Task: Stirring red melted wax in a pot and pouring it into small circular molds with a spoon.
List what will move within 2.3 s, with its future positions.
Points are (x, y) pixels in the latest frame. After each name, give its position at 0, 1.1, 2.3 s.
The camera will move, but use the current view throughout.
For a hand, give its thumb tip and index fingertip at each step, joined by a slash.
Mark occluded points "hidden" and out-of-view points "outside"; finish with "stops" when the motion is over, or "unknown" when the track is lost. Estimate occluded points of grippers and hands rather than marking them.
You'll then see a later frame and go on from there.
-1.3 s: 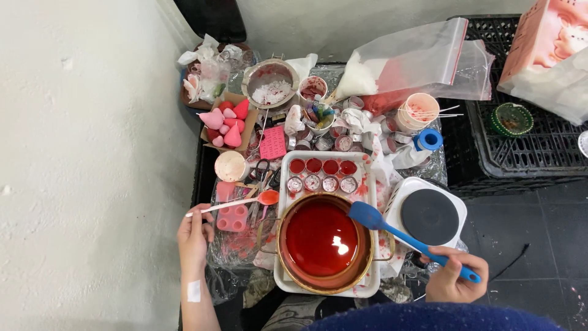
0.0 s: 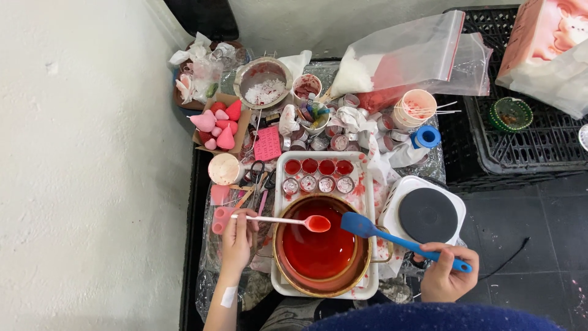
white plastic spoon: (283, 221) (247, 193) (268, 231)
blue silicone spatula: (404, 244) (378, 246) (389, 247)
left hand: (241, 215)/(255, 216) (210, 204)/(222, 200) (229, 225)/(243, 225)
right hand: (448, 249)/(445, 251) (395, 257)/(406, 253) (432, 247)/(413, 256)

